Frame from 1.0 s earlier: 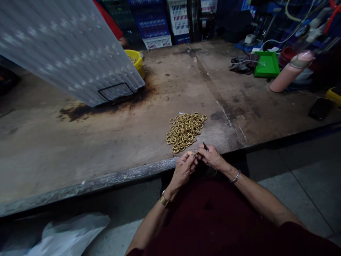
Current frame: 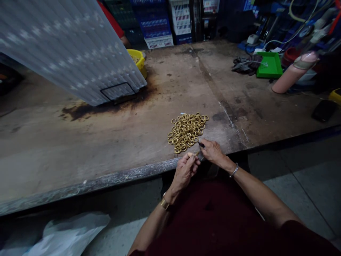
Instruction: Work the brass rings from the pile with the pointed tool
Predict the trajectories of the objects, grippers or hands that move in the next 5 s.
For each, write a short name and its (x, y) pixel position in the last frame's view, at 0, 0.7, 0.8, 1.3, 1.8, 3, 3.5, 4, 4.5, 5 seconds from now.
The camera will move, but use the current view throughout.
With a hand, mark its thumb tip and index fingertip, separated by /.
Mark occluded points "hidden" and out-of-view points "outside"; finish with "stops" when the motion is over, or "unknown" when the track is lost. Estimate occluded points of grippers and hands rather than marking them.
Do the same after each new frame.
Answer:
dark pointed tool: (201, 144) (195, 138) (196, 138) (203, 139) (207, 147) (204, 151) stops
brass ring: (196, 155) (192, 160) (192, 160) (192, 161) (190, 161) hidden hidden hidden hidden hidden
brass ring: hidden hidden hidden (199, 142) (199, 150) (197, 158) (196, 159) (197, 161) (197, 160) (192, 157)
right hand: (202, 148)/(198, 145) (193, 140)/(194, 136) (195, 140)/(195, 137) (200, 141)/(198, 140) (201, 148)/(199, 148) (198, 155)/(198, 156) (196, 156)/(196, 157) (197, 159)/(196, 157) (197, 159)/(197, 157) (194, 154)/(197, 157)

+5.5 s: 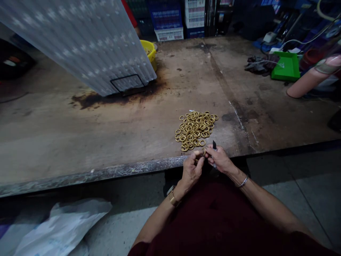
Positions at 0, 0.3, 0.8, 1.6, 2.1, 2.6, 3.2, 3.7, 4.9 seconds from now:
dark pointed tool: (215, 146) (212, 147) (211, 149) (205, 156) (207, 146) (223, 117) (218, 118) (210, 146) (210, 146)
brass ring: (204, 154) (203, 153) (201, 152) (201, 153) (207, 158) (201, 159) (196, 158) hidden hidden
brass ring: hidden hidden hidden hidden (216, 117) (216, 117) (216, 120) (201, 146) (202, 148)
left hand: (204, 158)/(203, 154) (203, 157)/(203, 157) (204, 155)/(203, 157) (203, 153)/(201, 157) (206, 158)/(204, 163) (203, 156)/(199, 160) (200, 154)/(195, 158) (203, 150)/(200, 147) (204, 151)/(203, 153)
right hand: (205, 148)/(208, 153) (203, 149)/(207, 153) (201, 150)/(202, 153) (208, 158)/(204, 158) (210, 150)/(206, 146) (220, 118)/(219, 115) (215, 121)/(216, 119) (202, 145)/(204, 146) (202, 146)/(205, 151)

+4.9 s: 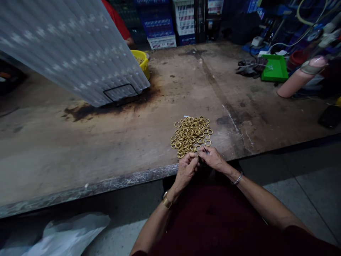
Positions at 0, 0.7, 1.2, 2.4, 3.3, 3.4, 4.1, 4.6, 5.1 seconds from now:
dark pointed tool: (206, 151) (203, 150) (206, 150) (207, 146) (210, 142) (209, 143) (206, 155) (204, 157) (204, 157)
brass ring: (198, 154) (199, 157) (198, 158) (199, 161) (189, 166) (189, 167) hidden hidden hidden
brass ring: (208, 143) (208, 143) (208, 143) hidden (207, 147) (205, 149) (197, 157) (194, 161) (194, 160)
left hand: (200, 156)/(199, 158) (199, 157)/(199, 161) (198, 159)/(197, 163) (199, 163)/(197, 165) (191, 159)/(191, 163) (191, 159)/(190, 164) (192, 159)/(191, 158) (193, 161)/(191, 164) (195, 162)/(195, 164)
right hand: (198, 152)/(201, 157) (198, 152)/(202, 158) (200, 152)/(203, 157) (208, 149)/(204, 146) (209, 145)/(208, 141) (207, 147)/(206, 144) (200, 155)/(202, 155) (198, 157)/(200, 158) (196, 158)/(198, 159)

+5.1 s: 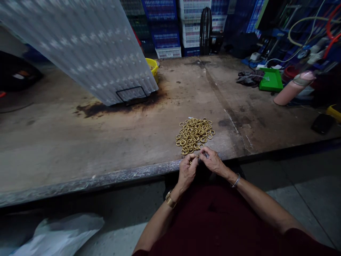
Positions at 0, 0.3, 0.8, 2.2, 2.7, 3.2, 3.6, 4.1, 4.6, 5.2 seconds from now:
dark pointed tool: (206, 154) (205, 153) (205, 151) (207, 146) (209, 144) (205, 147) (205, 148) (206, 146) (203, 152) (201, 154)
brass ring: (198, 156) (198, 156) (198, 154) (199, 153) (201, 153) (198, 151) (199, 152) (199, 151) (198, 152) (197, 149)
left hand: (198, 157)/(198, 160) (199, 157)/(199, 159) (198, 154)/(197, 160) (197, 153)/(196, 150) (199, 159)/(202, 153) (198, 152)/(199, 154) (200, 152)/(198, 157) (200, 150)/(198, 157) (198, 149)/(196, 154) (196, 149)/(194, 152)
right hand: (199, 154)/(201, 156) (198, 154)/(199, 155) (198, 151)/(200, 155) (200, 148)/(202, 152) (199, 148)/(204, 151) (197, 148)/(200, 153) (198, 148)/(203, 154) (200, 147)/(202, 153) (201, 153)/(199, 154) (203, 155)/(199, 154)

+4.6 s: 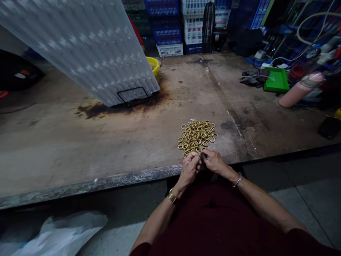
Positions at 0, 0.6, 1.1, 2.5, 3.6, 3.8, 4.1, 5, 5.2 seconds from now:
dark pointed tool: (205, 156) (203, 158) (202, 157) (215, 149) (216, 145) (215, 137) (215, 132) (214, 153) (213, 151)
brass ring: (200, 156) (199, 155) (199, 156) (185, 184) hidden hidden hidden hidden hidden
brass ring: hidden hidden hidden hidden hidden hidden (213, 135) (204, 154) (206, 156)
left hand: (200, 154)/(199, 159) (199, 154)/(196, 157) (199, 156)/(198, 159) (184, 184)/(184, 187) unknown
right hand: (203, 157)/(201, 158) (205, 159)/(201, 158) (206, 160)/(200, 158) (214, 150)/(212, 148) (215, 145)/(212, 143) (214, 139)/(213, 134) (213, 135)/(213, 132) (207, 152)/(207, 155) (207, 152)/(208, 157)

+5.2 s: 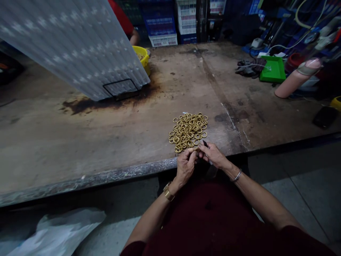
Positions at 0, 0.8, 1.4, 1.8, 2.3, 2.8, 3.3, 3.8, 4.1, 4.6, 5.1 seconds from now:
dark pointed tool: (205, 144) (201, 153) (209, 137) (206, 130) (201, 151) (203, 146) (204, 147) (198, 156) (202, 143) (198, 138) (202, 146)
brass ring: (197, 149) (196, 152) (198, 155) (195, 159) hidden hidden hidden hidden hidden hidden hidden
brass ring: (204, 134) (204, 134) (204, 134) (204, 134) (195, 152) (194, 153) (193, 152) (192, 154) (194, 155) (187, 160) (188, 154)
left hand: (198, 152)/(199, 151) (197, 153)/(196, 155) (198, 157)/(198, 160) (194, 156)/(196, 157) (197, 153)/(195, 155) (196, 154)/(196, 154) (193, 154)/(194, 157) (194, 154)/(194, 158) (193, 156)/(194, 160) (191, 156)/(191, 153) (192, 150)/(192, 150)
right hand: (198, 145)/(200, 150) (201, 155)/(200, 157) (208, 140)/(206, 138) (206, 133)/(206, 130) (197, 151)/(195, 151) (195, 149)/(197, 153) (196, 149)/(197, 153) (200, 158)/(196, 158) (202, 146)/(200, 144) (199, 141)/(199, 137) (197, 144)/(197, 145)

